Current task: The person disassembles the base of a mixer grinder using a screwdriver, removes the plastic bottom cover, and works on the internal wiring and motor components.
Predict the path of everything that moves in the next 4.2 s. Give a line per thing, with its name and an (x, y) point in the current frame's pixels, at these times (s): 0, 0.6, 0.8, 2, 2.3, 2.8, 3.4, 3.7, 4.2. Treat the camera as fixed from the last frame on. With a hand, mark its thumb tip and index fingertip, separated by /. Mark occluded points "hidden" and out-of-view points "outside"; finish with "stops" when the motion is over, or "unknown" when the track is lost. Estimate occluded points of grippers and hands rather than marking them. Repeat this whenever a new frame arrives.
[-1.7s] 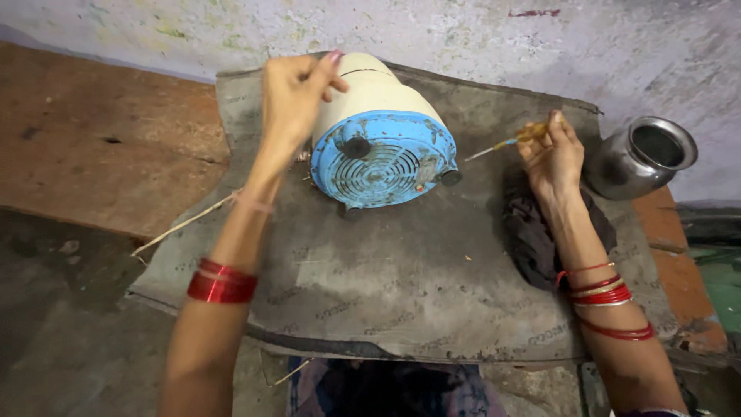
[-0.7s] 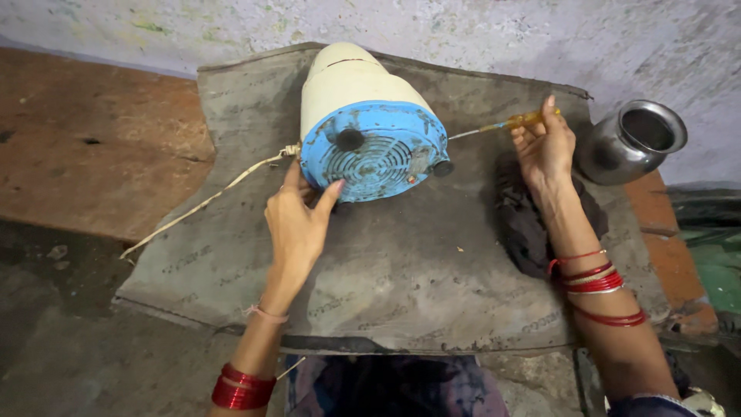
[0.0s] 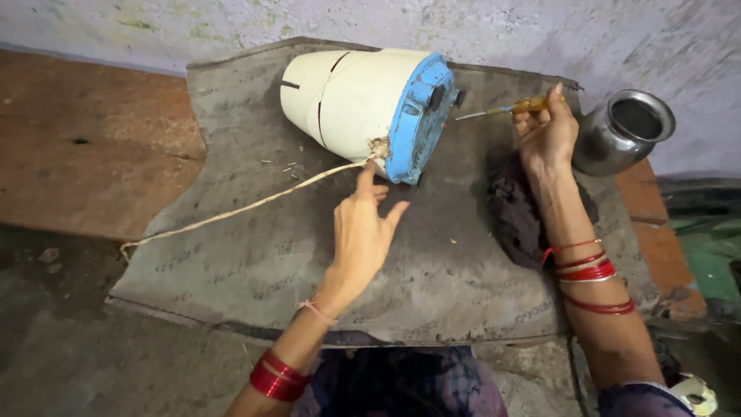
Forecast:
cream mixer grinder body: (347, 104) (348, 106) (348, 106) (355, 109) (356, 108) (380, 105) stops
blue plastic bottom cover: (424, 120) (422, 121) (422, 121) (427, 125) (424, 128) (450, 144) stops
yellow-handled screwdriver: (513, 108) (540, 94) (561, 95) (537, 189) (530, 190) (570, 186) (598, 168) (593, 160) (591, 158)
left hand: (404, 205)/(369, 159) (389, 212)/(375, 207) (367, 172)/(349, 183) (303, 56)/(303, 81) (316, 52)/(317, 69) (344, 18)/(317, 54) (344, 21)/(308, 63) (342, 22)/(301, 64) (343, 24)/(307, 60)
right hand: (562, 87)/(547, 96) (615, 59)/(624, 42) (646, 73)/(676, 52) (594, 195)/(618, 191) (586, 196)/(610, 194) (601, 205)/(642, 199) (667, 181)/(737, 175) (657, 166)/(718, 158) (657, 157)/(711, 153)

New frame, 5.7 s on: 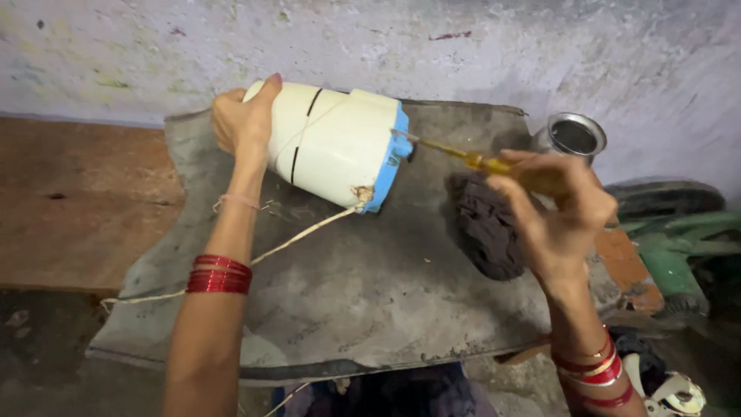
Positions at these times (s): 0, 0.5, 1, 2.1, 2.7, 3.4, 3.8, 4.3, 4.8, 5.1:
cream mixer grinder body: (325, 140) (302, 145) (288, 146) (300, 139) (302, 136) (328, 153) (329, 156) (334, 157) (320, 141) (320, 145)
blue plastic bottom cover: (391, 160) (359, 161) (350, 162) (335, 177) (340, 177) (412, 193) (444, 203) stops
yellow-handled screwdriver: (484, 163) (446, 163) (441, 163) (433, 199) (433, 199) (433, 199) hidden hidden hidden hidden
left hand: (275, 78)/(260, 109) (260, 89)/(260, 97) (335, 100)/(313, 101) (355, 107)/(335, 115) (349, 105)/(325, 118) (348, 104)/(332, 111) (339, 100)/(325, 106) (297, 96)/(299, 107) (302, 208)/(289, 217) (308, 198)/(275, 181)
right hand: (491, 163)/(518, 151) (461, 186)/(460, 171) (453, 184)/(458, 159) (319, 158)/(350, 149) (326, 164)/(348, 154) (447, 163)/(457, 170) (501, 185)/(488, 183) (520, 194)/(504, 201) (518, 185)/(505, 202) (520, 184)/(499, 195)

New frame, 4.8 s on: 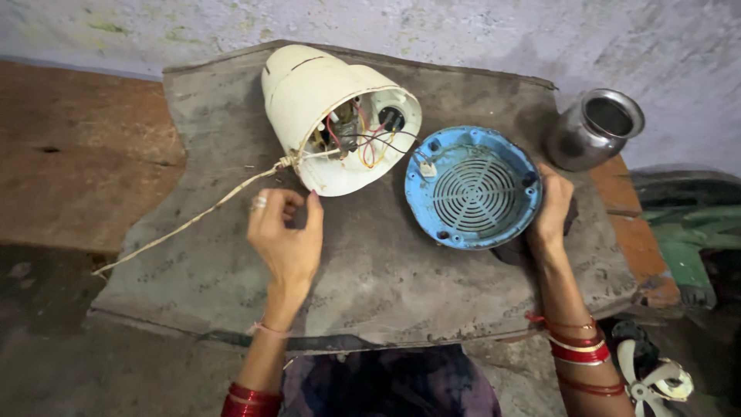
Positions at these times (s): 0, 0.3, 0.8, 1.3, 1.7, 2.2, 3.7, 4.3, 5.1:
cream mixer grinder body: (336, 116) (335, 121) (343, 122) (352, 113) (348, 107) (340, 111) (338, 110) (336, 111) (321, 113)
blue plastic bottom cover: (472, 188) (470, 189) (467, 191) (483, 149) (473, 150) (468, 164) (466, 166) (462, 169) (451, 176)
left hand: (313, 191)/(299, 201) (319, 179)/(282, 157) (297, 147)/(279, 131) (296, 101)/(275, 81) (296, 100)/(273, 82) (279, 127)/(270, 107) (256, 122)/(261, 122) (255, 122)/(261, 124) (252, 155)/(260, 162)
right hand: (548, 173)/(531, 191) (551, 172)/(525, 182) (528, 165)/(516, 178) (546, 118)/(530, 123) (531, 121)/(514, 127) (524, 129)/(512, 137) (521, 135)/(512, 142) (522, 139)/(511, 144) (500, 135)/(505, 139)

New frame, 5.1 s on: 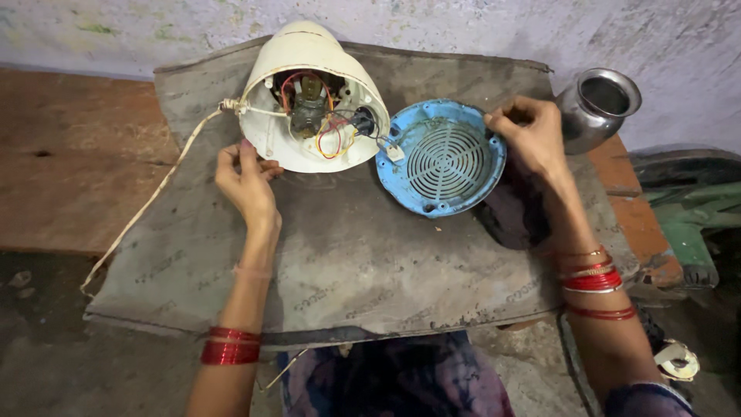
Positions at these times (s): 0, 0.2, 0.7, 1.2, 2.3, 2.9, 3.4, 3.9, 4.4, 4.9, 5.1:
blue plastic bottom cover: (441, 158) (442, 160) (442, 160) (442, 160) (442, 160) (442, 160) (442, 160) (442, 160) (442, 160) (458, 138) (451, 149)
left hand: (245, 143)/(254, 150) (254, 148)/(258, 154) (283, 151)/(284, 166) (328, 162)/(322, 169) (397, 148)/(395, 150) (399, 147)/(394, 142) (398, 147)/(397, 140) (402, 140)/(396, 145) (396, 139)/(397, 144) (387, 137)/(398, 138) (386, 139)/(399, 140)
right hand: (489, 116)/(494, 120) (477, 124)/(484, 107) (409, 150)/(403, 133) (401, 155)/(405, 140) (397, 141)/(395, 136) (397, 138)/(393, 135) (409, 89)/(399, 86) (405, 168)/(407, 150) (485, 115)/(489, 95) (497, 116)/(504, 103) (494, 125)/(498, 125)

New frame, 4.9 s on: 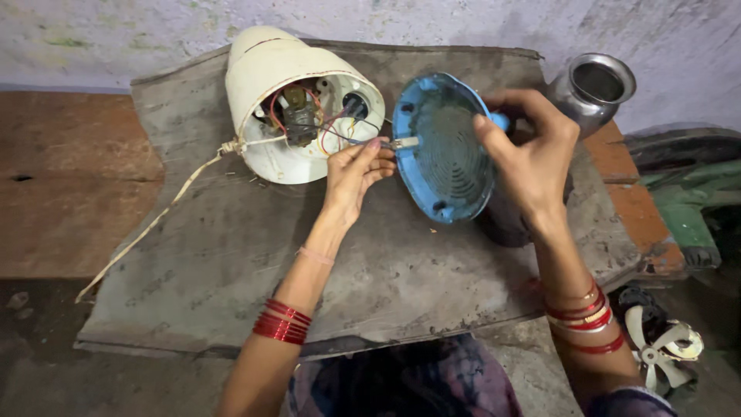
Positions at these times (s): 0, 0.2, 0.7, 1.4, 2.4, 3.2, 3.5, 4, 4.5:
blue plastic bottom cover: (445, 147) (439, 159) (438, 161) (432, 159) (431, 161) (428, 161) (430, 161) (428, 163) (426, 166)
left hand: (374, 143)/(386, 142) (373, 145)/(386, 145) (371, 147)/(382, 147) (387, 157)/(384, 140) (385, 154)/(375, 152) (382, 156)/(374, 153) (380, 167)/(379, 147) (379, 150)/(382, 155) (380, 146)/(383, 161)
right hand: (485, 120)/(491, 106) (482, 131)/(486, 130) (501, 150)/(493, 122) (489, 154)/(488, 116) (479, 159)/(482, 124) (478, 160)/(481, 124) (489, 167)/(485, 125) (482, 164)/(481, 127) (466, 186)/(477, 132)

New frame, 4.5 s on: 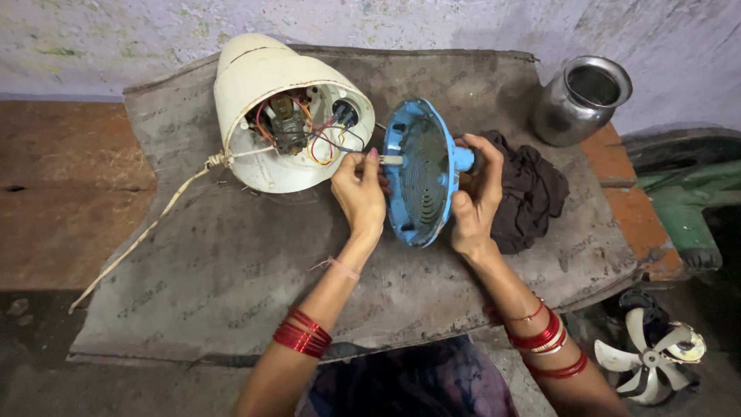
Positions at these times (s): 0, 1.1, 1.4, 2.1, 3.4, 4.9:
blue plastic bottom cover: (419, 173) (421, 171) (423, 170) (428, 169) (448, 165) (448, 168)
left hand: (374, 150)/(377, 166) (356, 150)/(376, 157) (368, 154)/(376, 153) (357, 155)/(362, 156) (375, 154)/(378, 148) (373, 154)/(373, 151)
right hand: (457, 195)/(470, 138) (454, 191)/(470, 143) (461, 187)/(474, 142) (475, 167)/(481, 144) (505, 144)/(484, 138) (503, 147)/(484, 140)

